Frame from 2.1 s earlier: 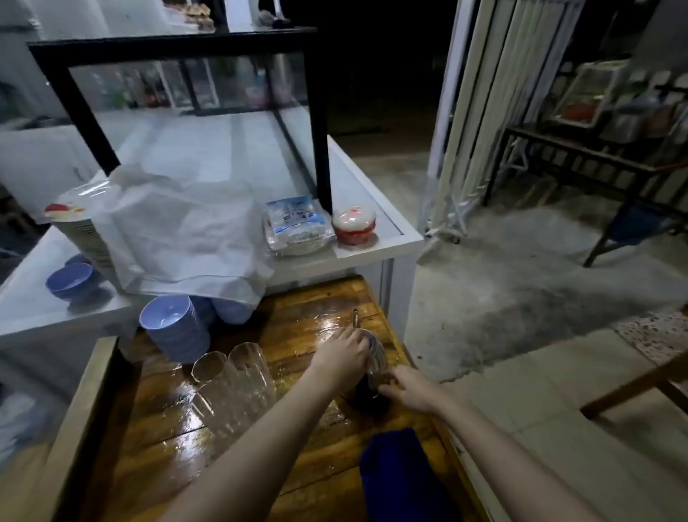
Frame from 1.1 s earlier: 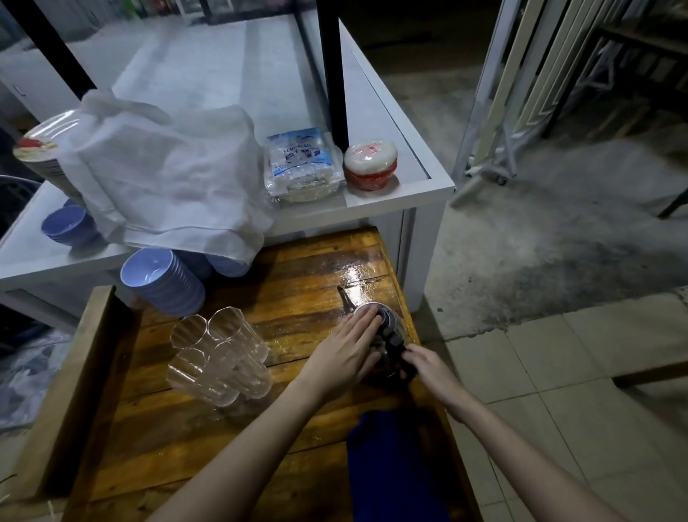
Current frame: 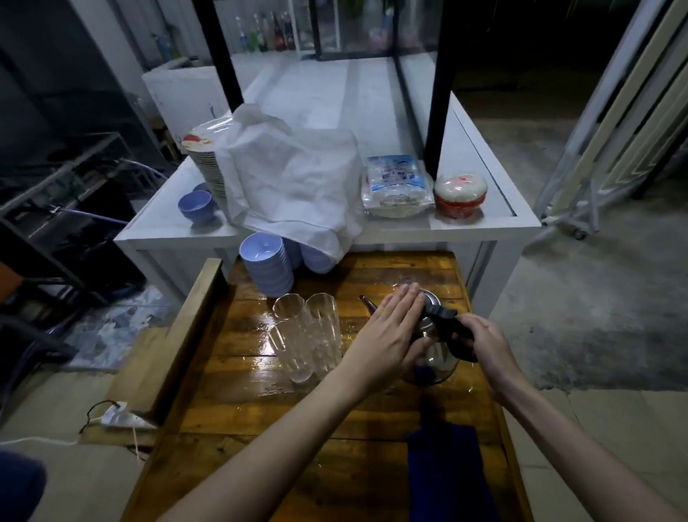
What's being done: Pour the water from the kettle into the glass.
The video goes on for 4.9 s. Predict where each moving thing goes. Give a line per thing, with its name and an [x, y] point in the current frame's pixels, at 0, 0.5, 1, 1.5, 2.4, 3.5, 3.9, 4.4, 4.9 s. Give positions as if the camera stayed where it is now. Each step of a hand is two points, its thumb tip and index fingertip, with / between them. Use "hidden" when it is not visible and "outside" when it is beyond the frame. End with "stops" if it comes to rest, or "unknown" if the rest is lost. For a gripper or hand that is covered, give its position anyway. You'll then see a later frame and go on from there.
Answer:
steel kettle with black handle: [430, 342] [397, 359] [388, 361] [389, 357] [395, 347] [391, 339] [393, 338] [396, 347] [382, 349]
left hand: [426, 335]/[419, 291] [384, 356]/[375, 306] [367, 359]/[359, 309] [365, 354]/[358, 306] [369, 345]/[359, 299] [366, 338]/[354, 292] [367, 338]/[354, 292] [370, 342]/[363, 296] [361, 334]/[363, 292]
right hand: [458, 314]/[442, 325] [419, 320]/[406, 341] [403, 315]/[399, 341] [399, 312]/[397, 338] [400, 299]/[403, 327] [394, 288]/[394, 316] [394, 285]/[395, 315] [405, 298]/[407, 328] [410, 307]/[406, 331]

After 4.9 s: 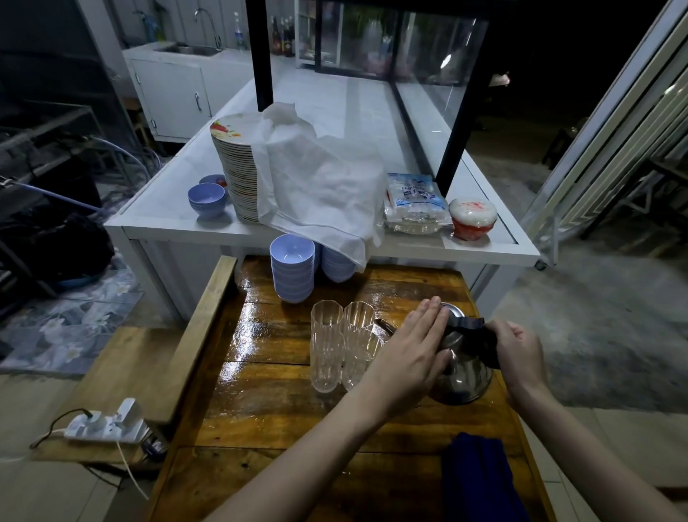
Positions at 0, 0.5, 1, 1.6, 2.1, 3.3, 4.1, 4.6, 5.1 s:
steel kettle with black handle: [460, 361] [431, 339] [432, 330] [429, 323] [426, 321] [425, 321] [434, 328] [450, 333] [446, 310]
left hand: [449, 345]/[443, 303] [403, 335]/[392, 293] [404, 335]/[384, 293] [401, 334]/[379, 291] [399, 332]/[375, 289] [401, 334]/[372, 291] [406, 326]/[391, 283] [442, 306]/[435, 273] [421, 305]/[403, 269]
right hand: [484, 321]/[476, 344] [436, 289]/[435, 316] [428, 280]/[431, 305] [420, 275]/[421, 298] [416, 272]/[419, 294] [411, 272]/[415, 293] [436, 279]/[440, 305] [480, 290]/[471, 300] [444, 259]/[442, 280]

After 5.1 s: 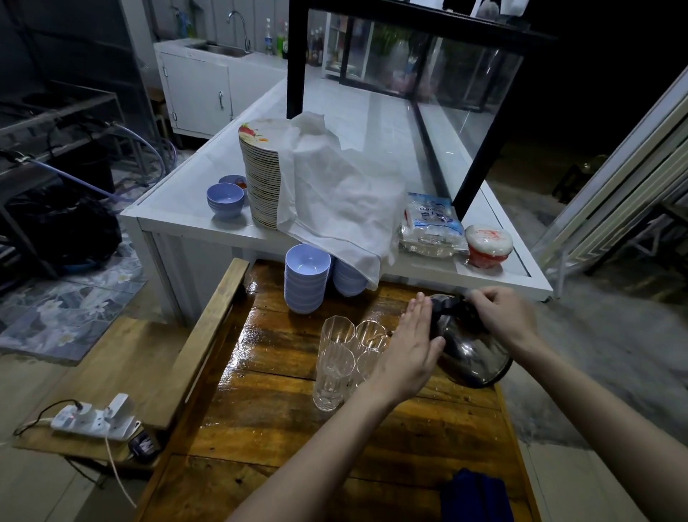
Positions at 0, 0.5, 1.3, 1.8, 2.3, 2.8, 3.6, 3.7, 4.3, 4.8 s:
steel kettle with black handle: [467, 343] [458, 328] [450, 323] [447, 320] [443, 318] [445, 320] [453, 335] [442, 327] [408, 312] [401, 306]
left hand: [441, 336]/[425, 296] [437, 333]/[413, 293] [430, 332]/[402, 291] [428, 332]/[397, 291] [425, 330]/[394, 291] [427, 330]/[397, 291] [430, 317]/[420, 278] [419, 316]/[406, 276] [388, 324]/[356, 288] [386, 327]/[353, 292]
right hand: [468, 290]/[465, 312] [452, 278]/[452, 298] [435, 270]/[439, 290] [432, 270]/[442, 292] [428, 270]/[442, 294] [433, 272]/[442, 295] [467, 286]/[461, 310] [452, 275]/[449, 299] [392, 265]/[403, 287] [383, 266]/[396, 281]

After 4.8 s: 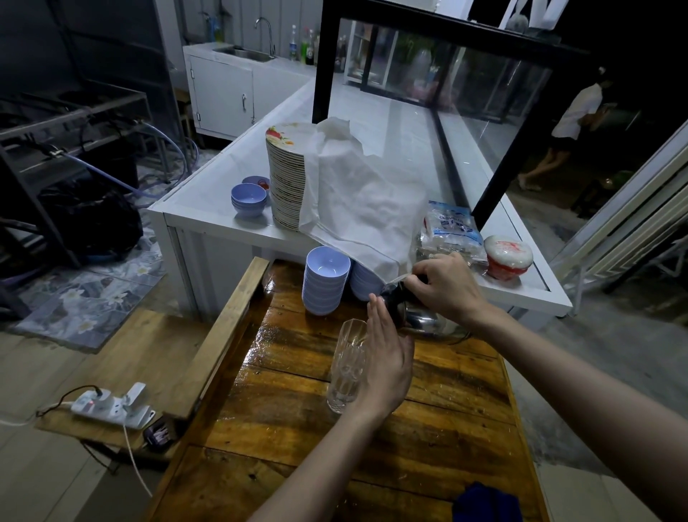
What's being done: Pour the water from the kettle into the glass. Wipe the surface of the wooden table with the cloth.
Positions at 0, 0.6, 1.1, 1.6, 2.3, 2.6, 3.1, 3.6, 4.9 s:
steel kettle with black handle: [424, 313] [421, 308] [414, 306] [404, 303] [400, 303] [400, 303] [423, 312] [474, 362] [488, 393]
left hand: [407, 333]/[375, 297] [406, 329]/[373, 294] [405, 330]/[366, 296] [400, 330]/[357, 298] [397, 331]/[352, 302] [398, 332]/[352, 301] [411, 331]/[378, 292] [486, 357]/[486, 311] [507, 421]/[518, 393]
right hand: [407, 272]/[419, 288] [406, 269]/[419, 284] [396, 269]/[413, 286] [384, 271]/[402, 284] [379, 274]/[396, 288] [380, 275]/[397, 290] [411, 275]/[422, 294] [520, 338]/[510, 357] [554, 424]/[551, 423]

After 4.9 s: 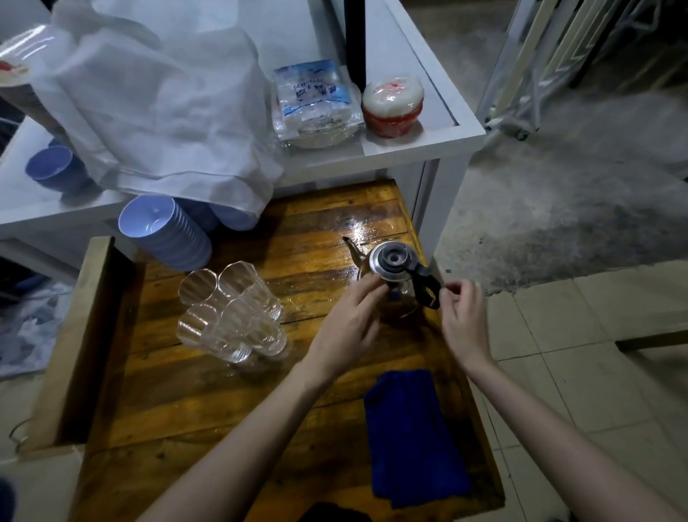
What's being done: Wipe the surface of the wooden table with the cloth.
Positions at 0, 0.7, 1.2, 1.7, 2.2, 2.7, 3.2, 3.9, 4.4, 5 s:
blue cloth: [413, 437] [390, 445] [321, 448] [325, 442] [195, 485] [276, 486] [157, 513] [126, 441] [172, 467] [136, 509]
left hand: [378, 316]/[386, 281] [179, 498]/[168, 468] [131, 490]/[108, 462] [132, 488]/[107, 461] [132, 488]/[107, 461] [131, 488]/[107, 461] [119, 489]/[105, 459] [113, 490]/[101, 462] stops
right hand: [442, 292]/[443, 290] [373, 429]/[398, 384] [328, 420]/[327, 384] [333, 409]/[355, 371] [208, 462]/[212, 423] [298, 471]/[299, 424] outside/[156, 489] [146, 430]/[151, 387] [202, 446]/[206, 403] [153, 513]/[148, 465]

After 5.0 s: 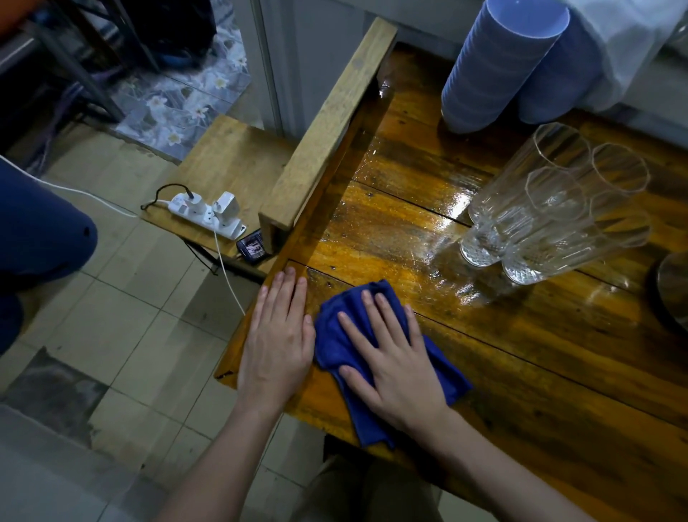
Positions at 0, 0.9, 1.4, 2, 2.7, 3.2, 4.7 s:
blue cloth: [384, 361] [440, 305] [412, 360] [386, 294] [519, 403] [510, 373] [582, 375]
left hand: [305, 315]/[299, 277] [307, 313]/[299, 276] [308, 315]/[298, 276] [308, 313]/[299, 277] [365, 321]/[365, 288] [366, 319]/[364, 286] [439, 310]/[425, 274]
right hand: [343, 363]/[348, 310] [415, 295]/[429, 258] [375, 349]/[395, 303] [357, 287]/[368, 247] [499, 384]/[519, 341] [485, 349]/[514, 316] [556, 348]/[594, 317]

